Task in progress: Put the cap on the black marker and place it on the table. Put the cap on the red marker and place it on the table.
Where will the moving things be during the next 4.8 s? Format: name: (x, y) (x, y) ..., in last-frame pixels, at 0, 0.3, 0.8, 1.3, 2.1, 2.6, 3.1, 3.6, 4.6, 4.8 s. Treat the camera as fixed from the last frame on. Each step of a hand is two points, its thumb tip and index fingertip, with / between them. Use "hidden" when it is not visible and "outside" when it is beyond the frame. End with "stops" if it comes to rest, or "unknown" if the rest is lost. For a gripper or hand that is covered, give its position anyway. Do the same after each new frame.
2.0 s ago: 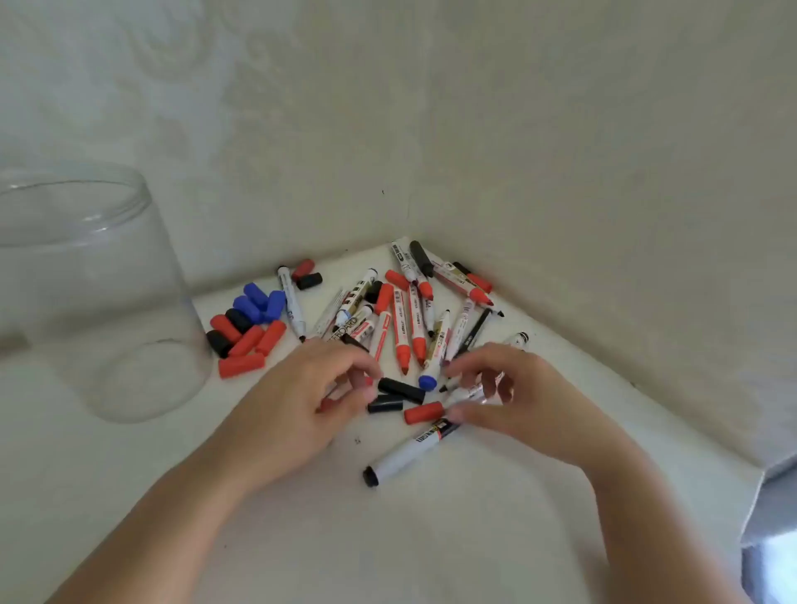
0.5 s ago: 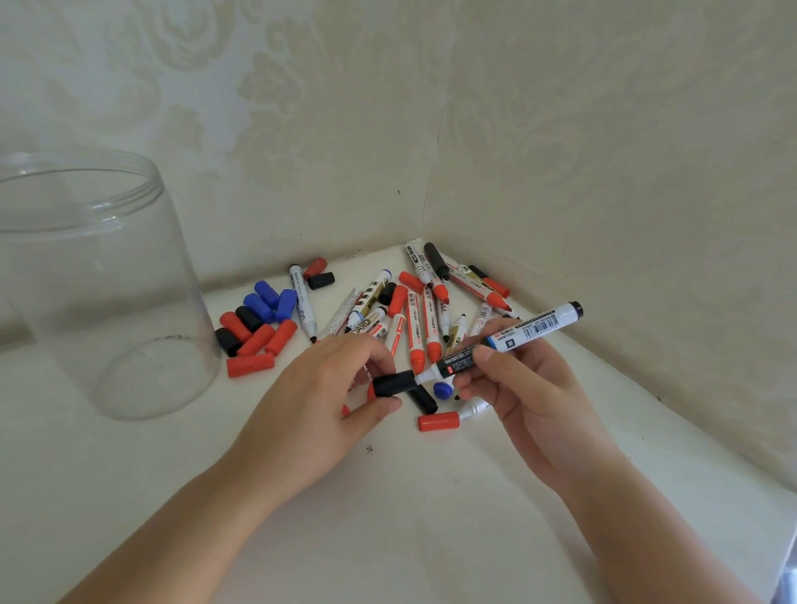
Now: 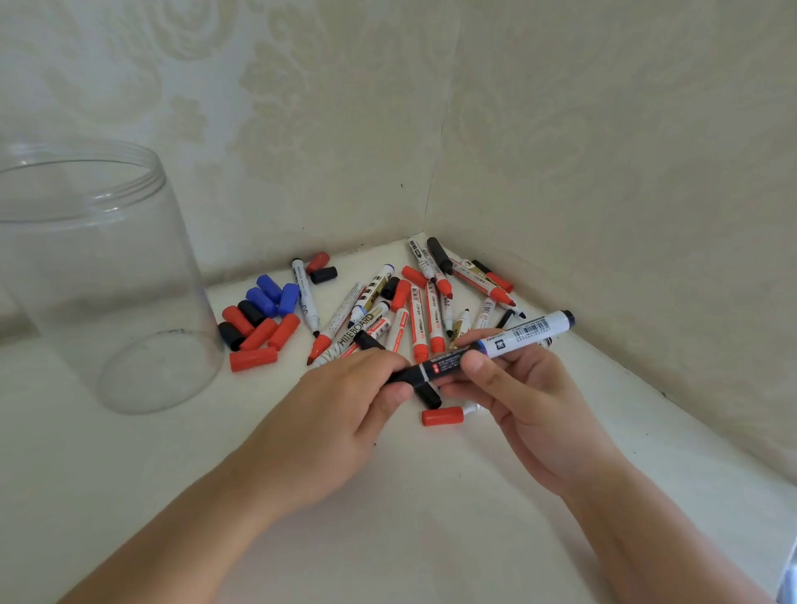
thick black-and-white marker: (496, 345) (485, 334) (421, 463) (411, 471) stops
thick black cap: (403, 376) (393, 364) (339, 464) (331, 476) stops
red marker: (397, 331) (397, 331) (397, 331) (397, 331) (399, 324) (382, 346) (368, 338) (374, 342) (377, 369) (341, 330)
slim red cap: (442, 416) (442, 416) (442, 416) (442, 416) (442, 416) (438, 419) (474, 327) (471, 328) (453, 358) (506, 306)
left hand: (417, 385)/(420, 380) (419, 374)/(416, 382) (371, 516)/(364, 450) (369, 424)/(357, 396) (399, 368)/(401, 313) (365, 356)/(377, 336) (356, 350)/(363, 332) (365, 355)/(372, 332) (374, 376)/(378, 379) (339, 339)/(351, 331)
right hand: (467, 353)/(441, 347) (471, 339)/(454, 321) (466, 467)/(460, 446) (450, 388)/(441, 395) (413, 331)/(409, 308) (422, 430)/(419, 412) (469, 340)/(454, 306) (473, 334)/(455, 321) (447, 359)/(429, 350) (500, 310)/(485, 305)

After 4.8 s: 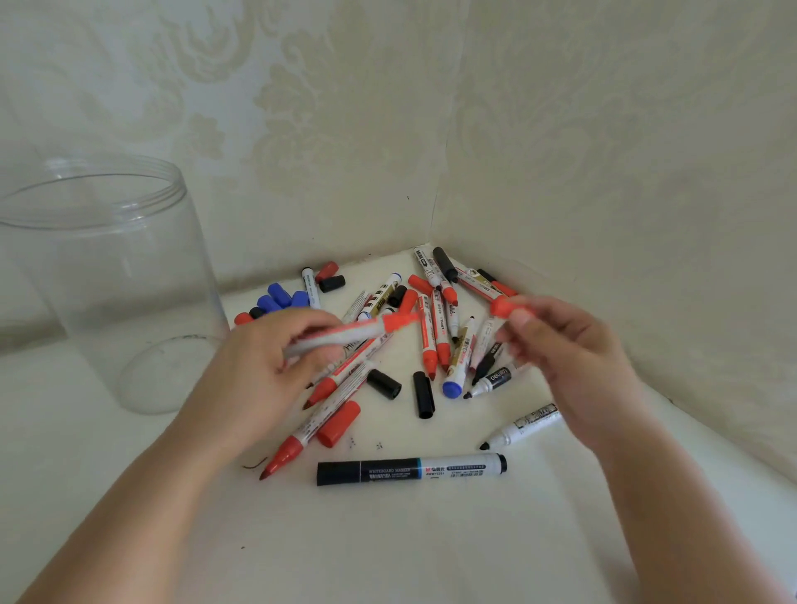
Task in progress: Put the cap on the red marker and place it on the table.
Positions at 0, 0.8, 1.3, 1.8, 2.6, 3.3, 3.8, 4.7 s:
red marker: (349, 334) (296, 330) (310, 341) (337, 352) (313, 340) (343, 362) (380, 385) (375, 441)
slim red cap: (507, 308) (498, 333) (463, 414) (459, 404) stops
red cap: (337, 423) (337, 423) (337, 423) (337, 423) (332, 432) (427, 350) (426, 381) (445, 432)
left hand: (347, 343)/(358, 335) (299, 343)/(322, 336) (306, 350)/(335, 343) (339, 362)/(363, 324) (310, 348)/(323, 330) (340, 372)/(364, 356) (385, 388)/(401, 358) (319, 345)/(327, 350)
right hand: (503, 315)/(489, 310) (501, 335)/(485, 325) (461, 423)/(454, 414) (504, 351)/(483, 351) (337, 428)/(321, 419) (421, 354)/(401, 333) (411, 380)/(392, 371) (424, 447)/(412, 436)

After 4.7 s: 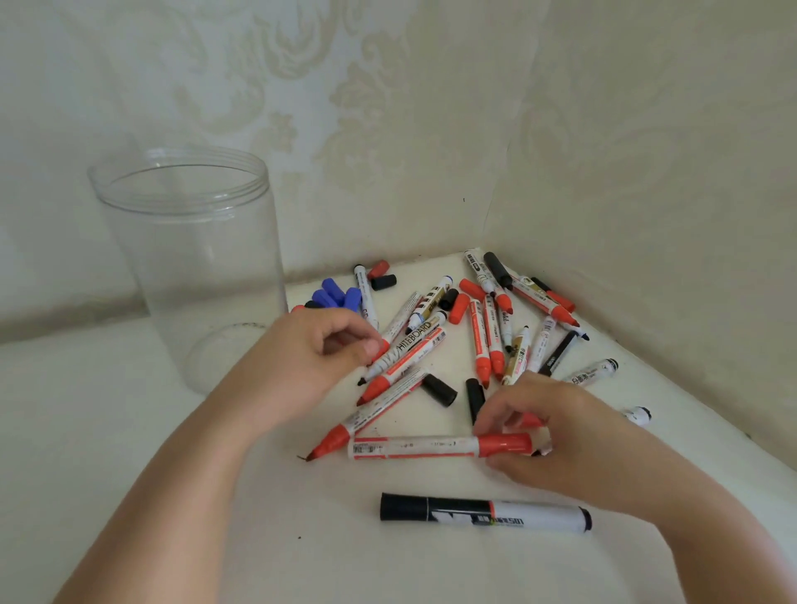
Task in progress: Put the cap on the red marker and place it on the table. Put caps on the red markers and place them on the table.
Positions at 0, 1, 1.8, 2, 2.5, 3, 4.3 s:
red marker: (430, 446) (413, 486) stops
red cap: (504, 445) (494, 487) stops
red marker: (367, 415) (438, 396) (495, 354) (488, 361) (472, 366) (472, 371) (392, 422)
red cap: (334, 353) (334, 353) (334, 353) (344, 348) (367, 338) (369, 354) (326, 440)
left hand: (380, 344)/(388, 350) (440, 427)/(440, 393) (333, 324)/(326, 307) (347, 355)/(336, 336) (372, 351)/(381, 335) (375, 366)/(372, 336) (323, 318)/(334, 325)
right hand: (483, 458)/(473, 445) (442, 411)/(428, 382) (511, 367)/(497, 344) (506, 372)/(491, 349) (478, 380)/(474, 369) (475, 382)/(471, 373) (399, 444)/(390, 423)

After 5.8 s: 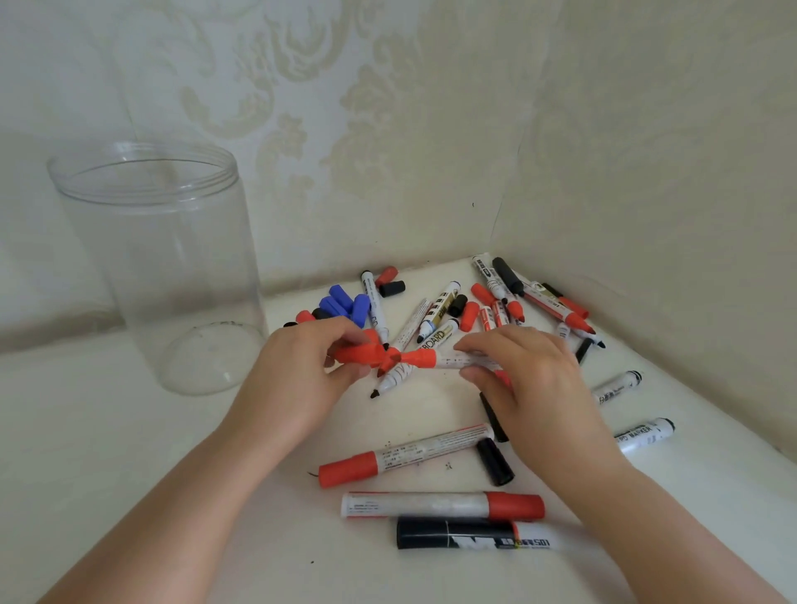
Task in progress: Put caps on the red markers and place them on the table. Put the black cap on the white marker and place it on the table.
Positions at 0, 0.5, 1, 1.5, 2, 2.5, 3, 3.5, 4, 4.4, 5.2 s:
red marker: (448, 359) (446, 369) (433, 379) (418, 415) (425, 419) stops
red cap: (357, 355) (395, 372) (397, 382) (372, 436) (370, 443) stops
red marker: (406, 333) (406, 333) (406, 333) (406, 333) (406, 333) (424, 313) (466, 357) (449, 377) (440, 380) (398, 347) (409, 359)
red cap: (371, 338) (371, 338) (371, 338) (371, 338) (355, 338) (340, 339) (383, 357) (401, 380) (402, 383) (351, 366) (353, 392)
white whiteboard marker: (423, 350) (423, 350) (423, 350) (423, 350) (423, 350) (423, 350) (423, 350) (423, 350) (423, 350) (423, 350) (446, 354)
black cap: hidden (291, 334) (291, 334) (291, 334) (291, 334) (291, 334) (291, 334) (291, 334) (291, 334) (291, 334) (327, 331)
left hand: (374, 361)/(389, 348) (414, 380)/(419, 365) (405, 376)/(394, 406) (339, 329)/(350, 333) (366, 349)/(365, 345) (354, 344)/(361, 325) (403, 372)/(406, 351) (433, 388)/(425, 379) (421, 371)/(411, 390) (365, 355)/(356, 358) (288, 336)/(308, 324)
right hand: (467, 366)/(459, 346) (455, 374)/(446, 356) (445, 378)/(424, 364) (416, 412)/(399, 387) (419, 310)/(381, 303) (421, 321)/(413, 313) (499, 357)/(478, 339) (466, 376)/(446, 358) (457, 375)/(436, 351) (499, 374)/(479, 350) (459, 367)/(443, 351)

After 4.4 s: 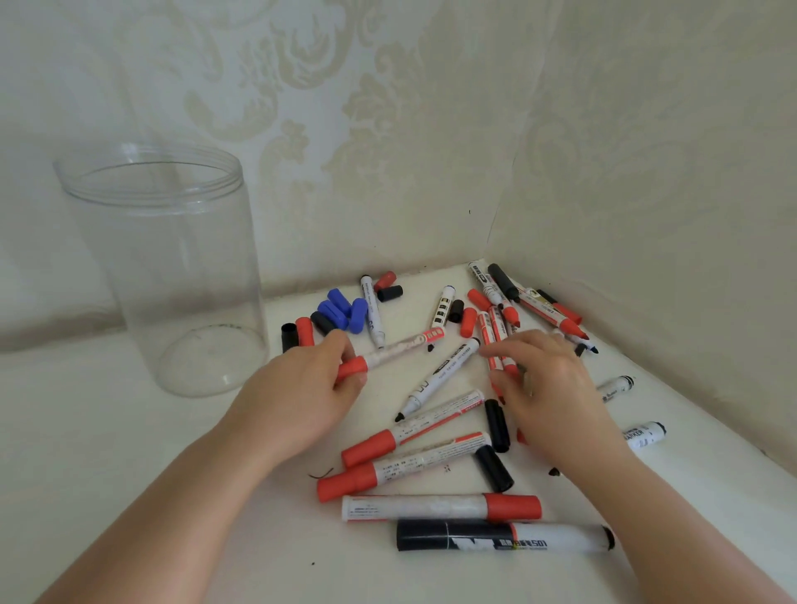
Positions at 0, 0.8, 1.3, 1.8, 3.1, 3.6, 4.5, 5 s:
red cap: (351, 369) (358, 395) stops
white whiteboard marker: (438, 379) (446, 358) (504, 353) (449, 366) (423, 385) (411, 394) (422, 396) (422, 396)
black cap: (289, 336) (326, 333) (354, 331) (372, 370) (391, 389) (374, 407) (363, 422) (363, 422)
white whiteboard marker: (372, 311) (372, 311) (372, 311) (372, 311) (372, 311) (372, 311) (366, 294) (543, 349)
black cap: (324, 324) (324, 324) (324, 324) (324, 324) (324, 324) (324, 324) (362, 331) (384, 335)
left hand: (365, 359)/(355, 361) (288, 339)/(308, 327) (374, 323)/(362, 310) (427, 401)/(402, 368) (402, 332)/(423, 366) (313, 308)/(337, 309) (343, 338)/(339, 299) (387, 341)/(403, 299)
right hand: (495, 378)/(476, 354) (457, 371)/(441, 354) (504, 363)/(493, 338) (485, 370)/(463, 344) (449, 384)/(429, 366) (441, 390)/(413, 384) (368, 305)/(390, 313) (472, 362)/(477, 358)

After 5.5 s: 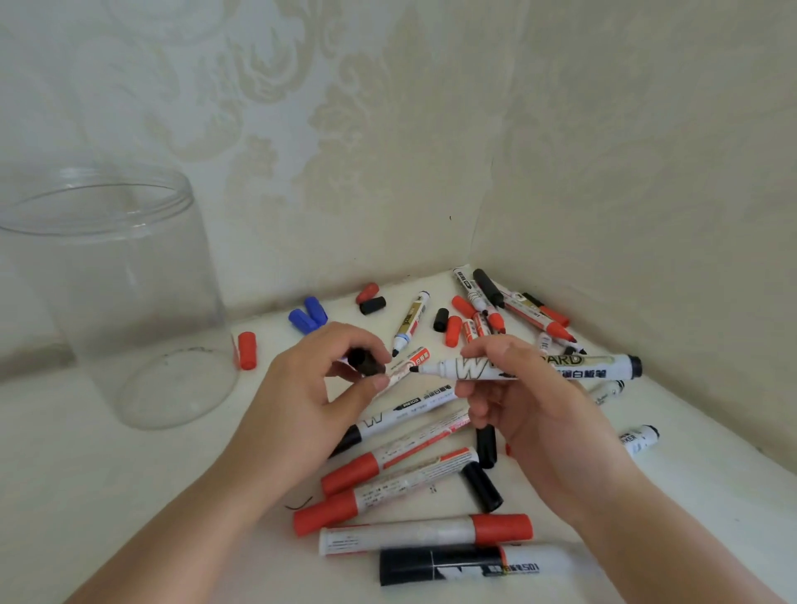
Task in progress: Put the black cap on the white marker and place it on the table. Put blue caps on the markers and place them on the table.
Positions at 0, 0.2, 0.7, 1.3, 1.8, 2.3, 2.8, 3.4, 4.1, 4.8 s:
white whiteboard marker: (529, 369) (528, 370) (517, 377) (499, 386) (501, 389) (368, 313) (378, 367) (385, 338) stops
black cap: (365, 362) (369, 379) (382, 389) (392, 409) (406, 412) (319, 342) (325, 393) (316, 434) hidden hidden
blue marker with gold label: (411, 323) (411, 323) (411, 323) (411, 323) (411, 323) (411, 323) (411, 323) (405, 333) (451, 365) (478, 382)
blue cap: (330, 336) (330, 336) (330, 336) (330, 336) (330, 336) (330, 336) (330, 336) (340, 347) (359, 348) (393, 375)
left hand: (391, 376)/(399, 362) (393, 390)/(397, 376) (410, 408)/(409, 380) (429, 423)/(431, 394) (436, 427)/(424, 419) (324, 333)/(341, 334) (340, 368)/(349, 365) (313, 332)/(353, 293) (356, 346)/(371, 331) (402, 372)/(416, 355)
right hand: (487, 352)/(459, 369) (487, 358)/(464, 373) (474, 367)/(454, 383) (458, 370)/(434, 396) (451, 371)/(429, 408) (488, 344)/(483, 332) (521, 320)/(510, 306) (431, 316)/(396, 301) (469, 382)/(443, 336) (464, 396)/(463, 372)

